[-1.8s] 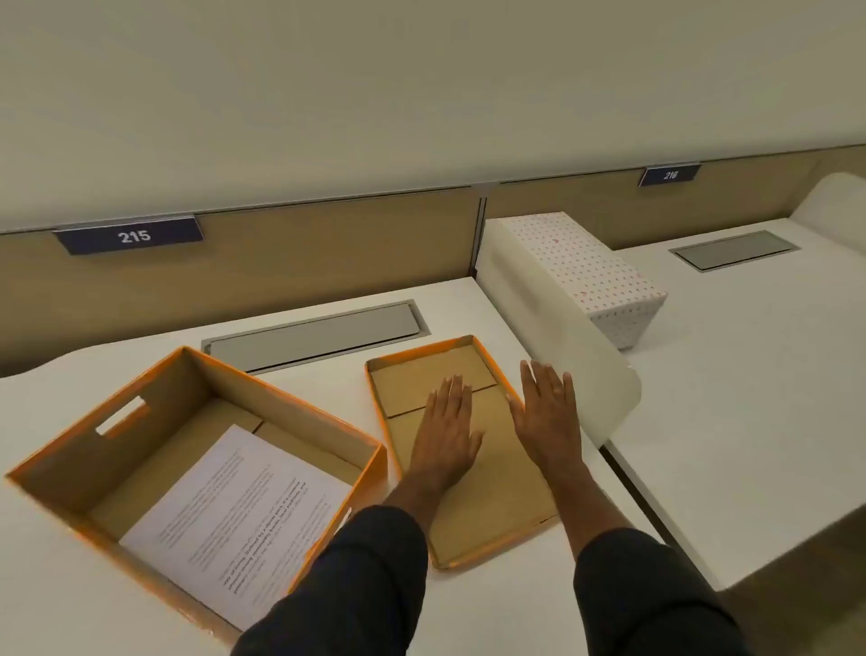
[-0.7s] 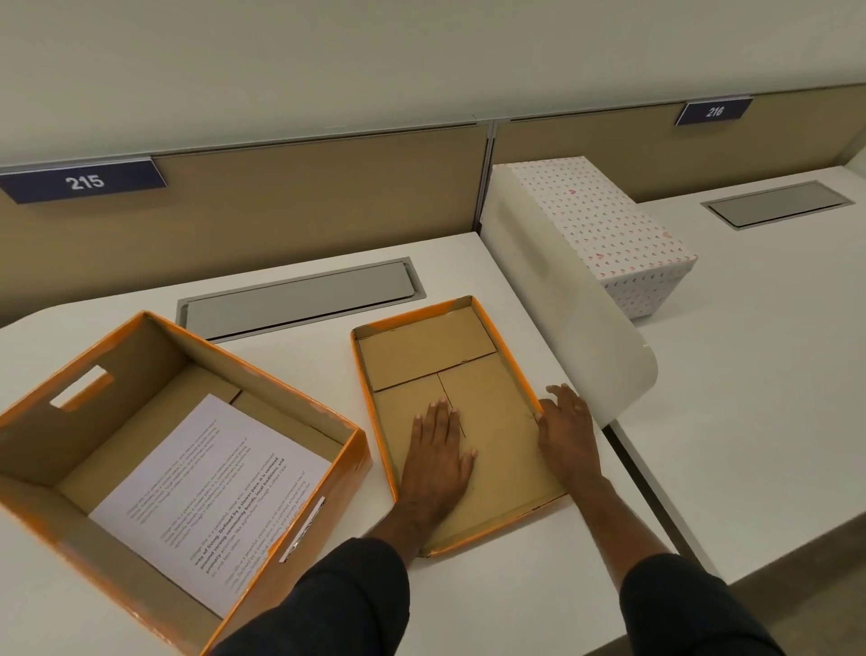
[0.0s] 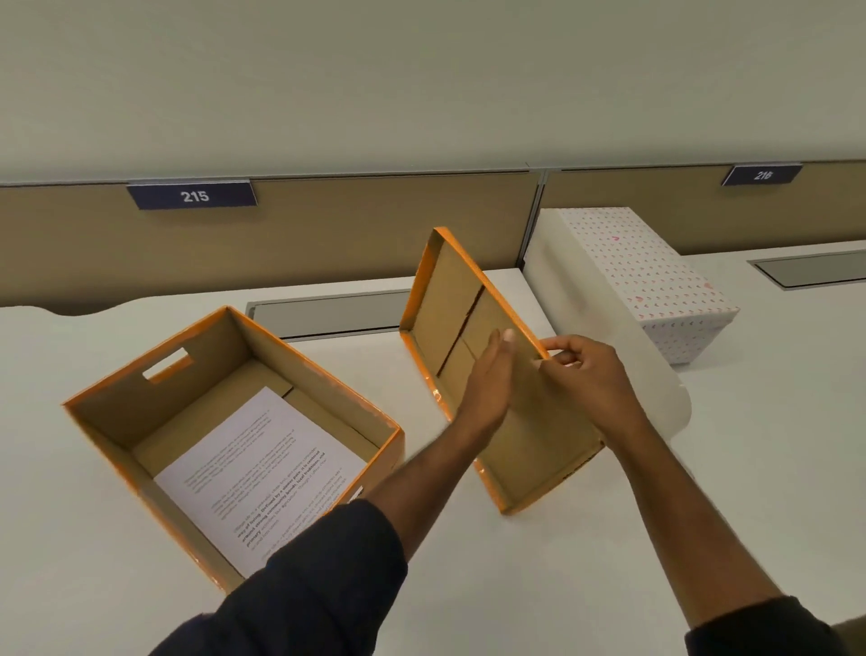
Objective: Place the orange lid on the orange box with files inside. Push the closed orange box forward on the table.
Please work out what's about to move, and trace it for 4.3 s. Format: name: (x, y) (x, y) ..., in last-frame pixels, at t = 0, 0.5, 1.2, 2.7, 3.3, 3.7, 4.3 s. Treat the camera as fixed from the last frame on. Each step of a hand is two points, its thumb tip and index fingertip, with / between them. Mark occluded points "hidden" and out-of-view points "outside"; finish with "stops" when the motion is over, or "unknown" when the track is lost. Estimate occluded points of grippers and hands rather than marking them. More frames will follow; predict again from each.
orange box lid: (494, 379) (447, 330) (376, 356) (227, 433) (222, 421) (228, 423) (234, 426)
left hand: (510, 331)/(500, 331) (441, 342)/(435, 333) (307, 360)/(298, 346) (184, 476)/(121, 443) (324, 524)/(298, 448) (326, 529)/(302, 455) (352, 535)/(307, 468)
right hand: (534, 353)/(539, 344) (448, 393)/(461, 360) (426, 340)/(431, 340) (284, 418)/(284, 365) (365, 483)/(321, 424) (369, 479)/(328, 430) (358, 485)/(335, 434)

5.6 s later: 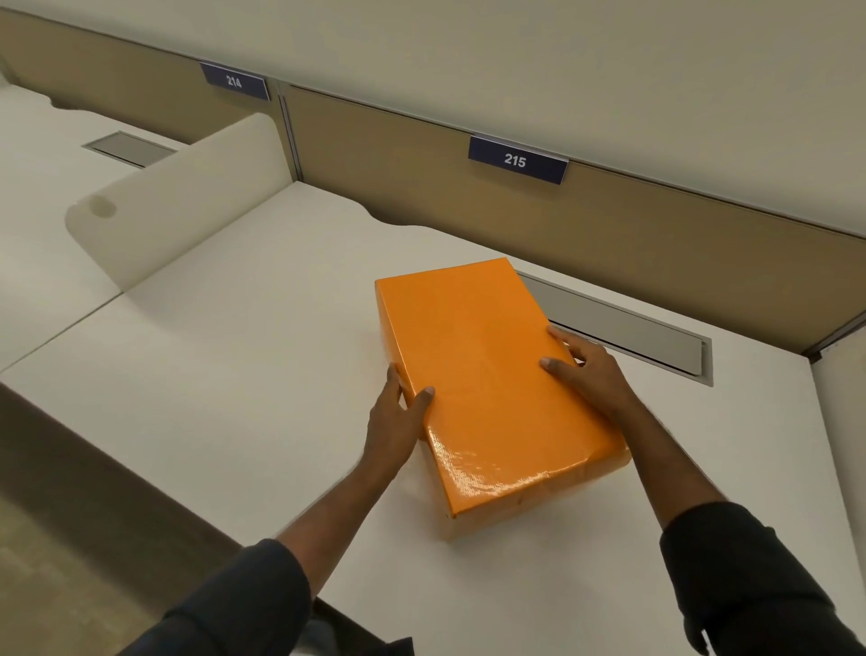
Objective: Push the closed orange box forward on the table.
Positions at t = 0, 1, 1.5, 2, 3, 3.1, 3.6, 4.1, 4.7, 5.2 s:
orange box lid: (490, 376) (336, 223) (268, 214) (268, 215) (257, 215) (256, 216) (253, 203) (248, 189) (246, 177) (244, 176)
orange cardboard box with papers: (507, 509) (305, 330) (223, 300) (217, 281) (200, 273) (201, 273) (204, 259) (201, 243) (194, 229) (192, 226)
left hand: (431, 382)/(404, 361) (250, 206)/(253, 210) (198, 192)/(201, 195) (212, 201)/(213, 200) (238, 216)/(216, 196) (249, 222)/(228, 203) (246, 213)/(230, 195) (237, 199)/(231, 175) (232, 186)/(231, 162) (231, 183)/(230, 159)
right hand: (542, 355)/(552, 323) (384, 207)/(404, 183) (305, 201)/(336, 187) (302, 205)/(329, 195) (269, 237)/(286, 209) (264, 240)/(276, 213) (253, 223)/(271, 201) (238, 202)/(262, 187) (229, 187)/(254, 174) (227, 184)/(254, 172)

